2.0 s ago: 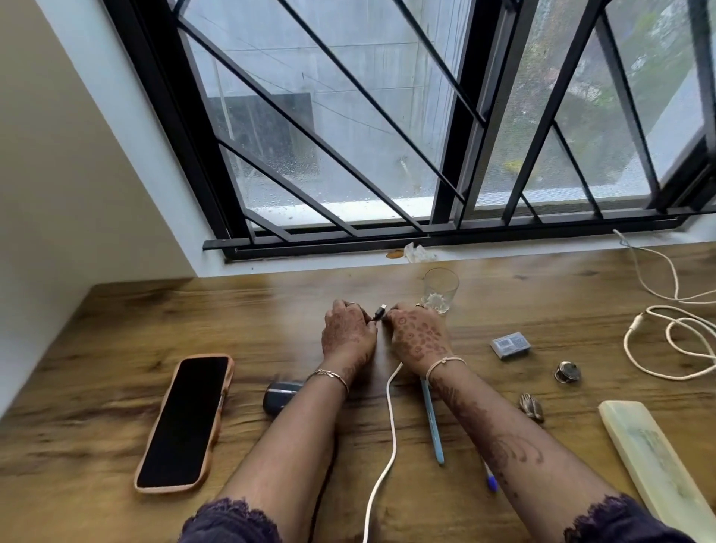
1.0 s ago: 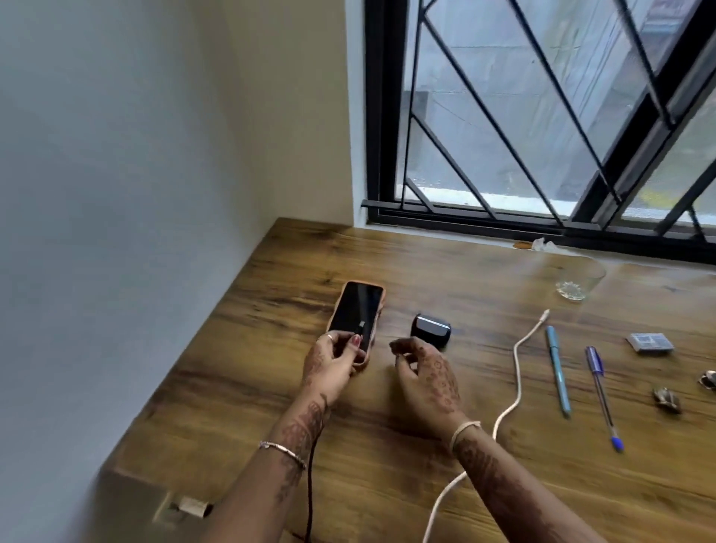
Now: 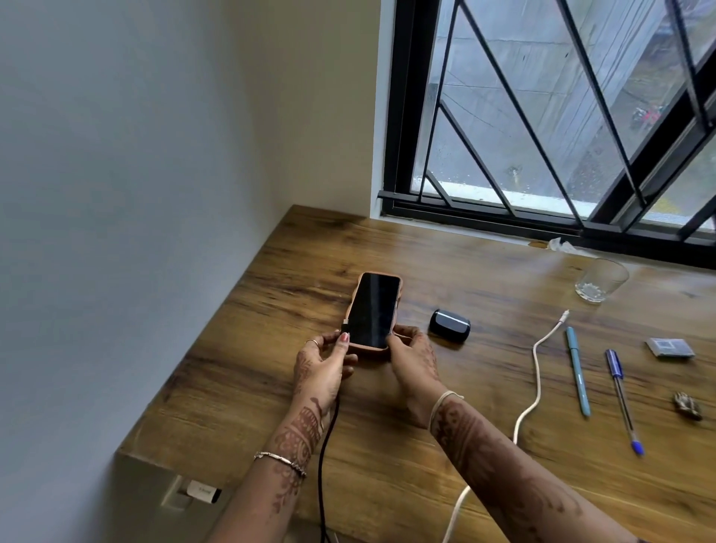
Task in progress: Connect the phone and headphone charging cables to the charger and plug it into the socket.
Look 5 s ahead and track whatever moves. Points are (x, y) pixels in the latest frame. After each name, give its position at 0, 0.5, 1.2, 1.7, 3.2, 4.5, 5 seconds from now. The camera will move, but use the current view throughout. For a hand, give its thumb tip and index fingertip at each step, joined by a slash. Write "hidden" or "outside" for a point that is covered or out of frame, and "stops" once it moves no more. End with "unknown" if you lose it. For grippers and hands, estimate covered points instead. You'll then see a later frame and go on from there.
black charging cable: (321, 465) (326, 470) (328, 478) (326, 478) (330, 476) (357, 400) (357, 400)
white charging cable: (522, 415) (522, 415) (522, 415) (522, 415) (522, 415) (487, 432) (486, 432)
left hand: (345, 334)/(342, 334) (361, 361)/(358, 361) (364, 362)/(362, 362) (363, 359)/(360, 361) (370, 357)/(356, 362) (549, 334)/(539, 330) (546, 335)/(540, 336)
right hand: (389, 331)/(393, 327) (376, 321)/(379, 322) (378, 323)/(387, 320) (377, 325)/(388, 321) (383, 343)/(383, 334) (568, 369)/(558, 349) (556, 366)/(549, 350)

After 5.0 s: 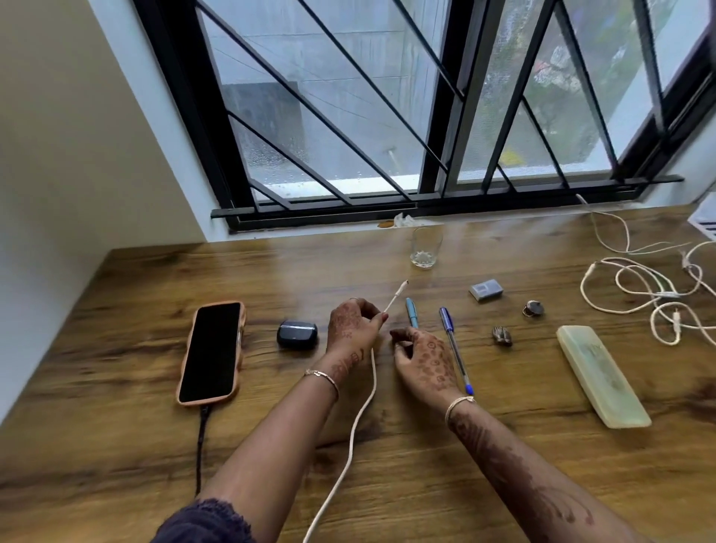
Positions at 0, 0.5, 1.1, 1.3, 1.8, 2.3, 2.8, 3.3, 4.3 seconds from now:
black headphone case: (298, 335) (298, 335) (298, 325) (301, 319) (302, 320) (298, 325) (296, 322) (302, 324) (303, 326)
white charging cable: (355, 425) (269, 476) (273, 480) (278, 480) (288, 476) (296, 470) (296, 468) (312, 472) outside
left hand: (383, 315)/(378, 318) (283, 345)/(289, 341) (264, 366)/(272, 349) (278, 350)/(282, 346) (292, 343)/(296, 353) (292, 342)/(302, 355) (295, 340)/(299, 353) (297, 351)/(299, 356) outside
right hand: (393, 341)/(388, 327) (315, 331)/(318, 320) (285, 330)/(298, 313) (299, 312)/(304, 310) (301, 313)/(303, 315) (295, 318)/(298, 319) (293, 337)/(296, 313) (308, 337)/(306, 309) (134, 522)/(117, 510)

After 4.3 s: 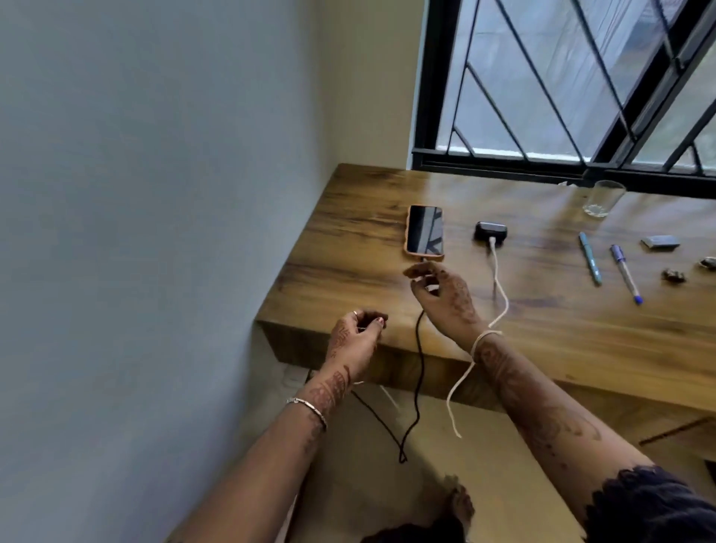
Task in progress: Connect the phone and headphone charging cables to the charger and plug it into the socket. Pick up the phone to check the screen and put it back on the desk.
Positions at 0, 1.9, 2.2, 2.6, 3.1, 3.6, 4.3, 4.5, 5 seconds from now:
right hand: (413, 283)/(405, 274) (287, 377)/(292, 387) (291, 382)/(297, 383) (308, 417)/(310, 386) (340, 434)/(342, 388) (404, 362)/(413, 323) (438, 267)/(446, 242) (441, 255)/(453, 237) (445, 237)/(443, 233)

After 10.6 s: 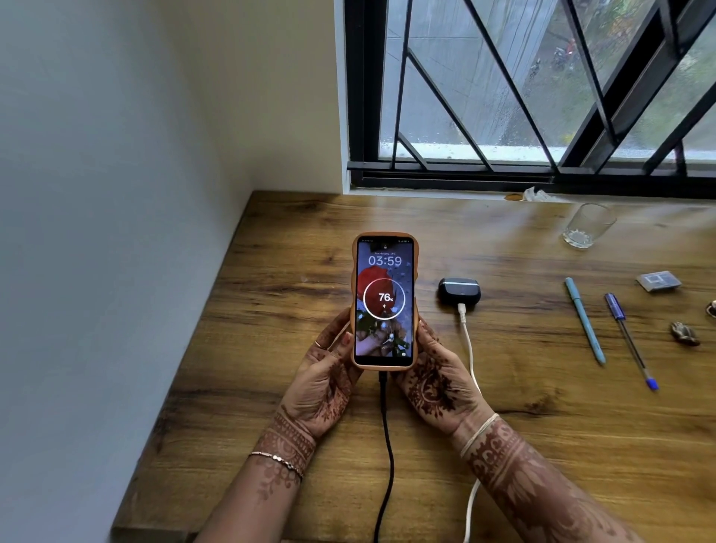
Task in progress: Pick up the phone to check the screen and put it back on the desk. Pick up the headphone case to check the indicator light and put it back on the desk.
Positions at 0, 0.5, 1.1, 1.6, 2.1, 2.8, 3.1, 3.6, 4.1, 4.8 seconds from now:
phone in orange case: hidden (385, 301) (384, 300) (384, 301) (384, 301) (376, 306) (376, 308) (374, 313) stops

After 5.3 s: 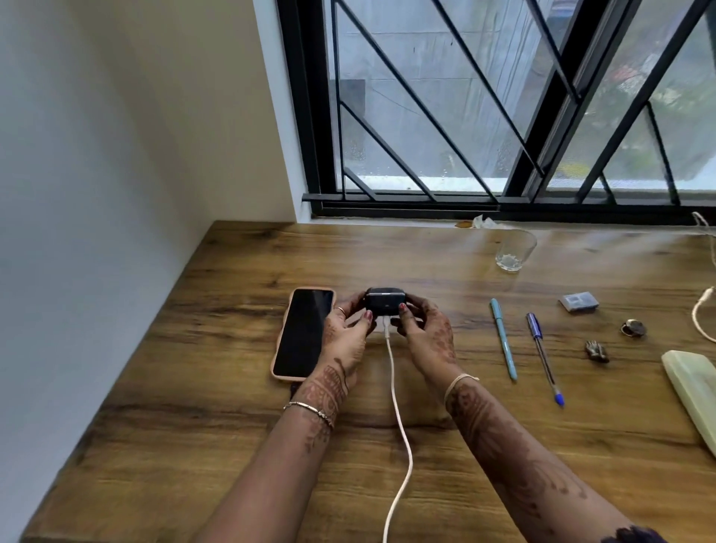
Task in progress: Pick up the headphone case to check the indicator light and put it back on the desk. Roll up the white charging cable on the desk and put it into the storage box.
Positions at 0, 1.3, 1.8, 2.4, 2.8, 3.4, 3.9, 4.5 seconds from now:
black headphone case: (385, 301) (389, 290) (390, 293) (384, 307) (383, 319) (383, 322) stops
left hand: (373, 315)/(372, 293) (371, 305)/(365, 276) (373, 309)/(367, 278) (373, 318)/(371, 297) (376, 327)/(369, 308) (376, 339)/(367, 317) (377, 354)/(370, 334) (596, 457)/(615, 442)
right hand: (400, 306)/(401, 293) (416, 295)/(411, 279) (418, 297)/(414, 283) (401, 313)/(402, 306) (390, 322)/(392, 321) (399, 324)/(398, 321) (425, 347)/(425, 336) (657, 442)/(639, 425)

